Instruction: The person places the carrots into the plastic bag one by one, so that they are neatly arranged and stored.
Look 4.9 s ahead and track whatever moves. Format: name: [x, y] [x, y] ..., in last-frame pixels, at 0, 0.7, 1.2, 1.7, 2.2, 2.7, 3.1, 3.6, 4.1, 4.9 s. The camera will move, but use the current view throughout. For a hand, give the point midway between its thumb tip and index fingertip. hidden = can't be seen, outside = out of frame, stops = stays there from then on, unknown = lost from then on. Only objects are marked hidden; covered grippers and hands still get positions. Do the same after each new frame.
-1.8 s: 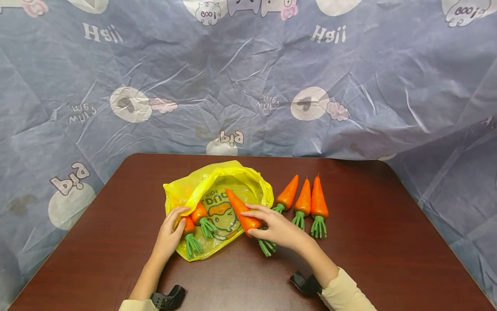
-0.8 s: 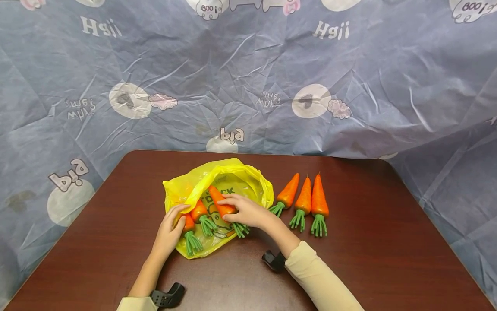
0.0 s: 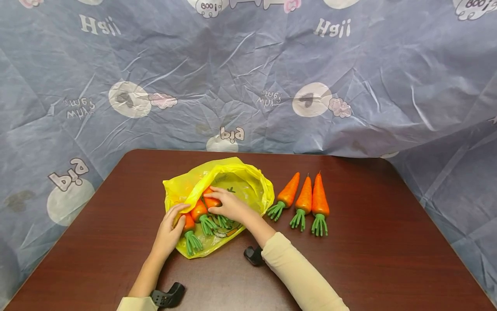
right hand: [211, 202] [210, 200] [211, 200] [218, 197] [226, 193] [237, 191] [254, 193] [288, 196] [316, 201] [317, 206]

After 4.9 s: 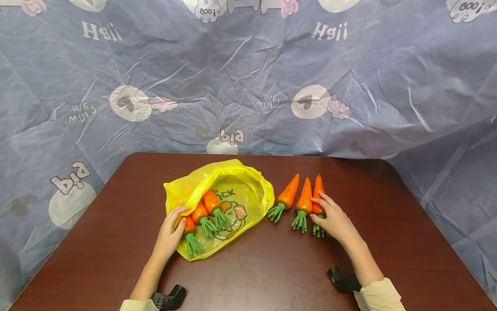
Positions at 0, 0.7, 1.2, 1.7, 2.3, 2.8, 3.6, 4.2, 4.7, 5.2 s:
right hand: [317, 207] [322, 206] [323, 203] [311, 206] [297, 211] [284, 219] [261, 238] [242, 221] [232, 209] [226, 204]

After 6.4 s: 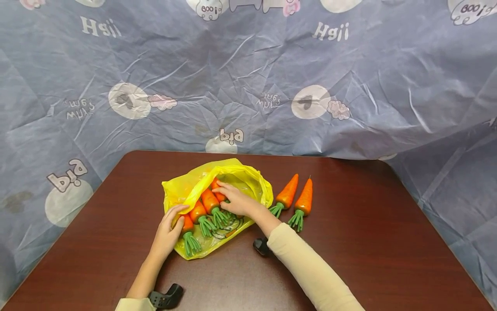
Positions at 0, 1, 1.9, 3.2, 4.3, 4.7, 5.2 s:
right hand: [222, 197] [230, 197] [267, 202] [301, 207] [301, 201] [284, 209] [266, 227]

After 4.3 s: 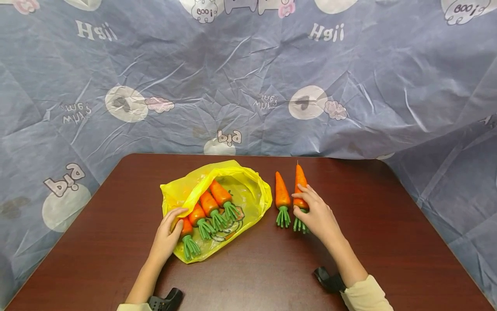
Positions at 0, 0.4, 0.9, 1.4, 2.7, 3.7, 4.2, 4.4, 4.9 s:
right hand: [299, 202] [282, 210] [265, 228] [258, 231] [236, 197] [231, 192] [233, 193] [235, 192] [248, 193]

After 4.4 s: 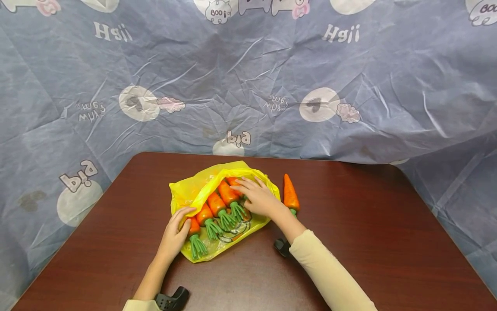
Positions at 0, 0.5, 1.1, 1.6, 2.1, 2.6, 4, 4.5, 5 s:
right hand: [243, 194] [257, 195] [291, 200] [292, 208] [293, 211] [298, 209] [261, 224] [254, 211] [248, 203]

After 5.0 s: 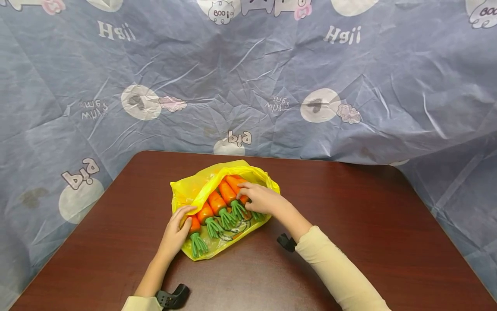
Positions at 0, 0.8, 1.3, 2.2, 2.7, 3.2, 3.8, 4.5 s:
right hand: [248, 202] [243, 192] [242, 192] [249, 190] [279, 181] [331, 173] [332, 182] [337, 191]

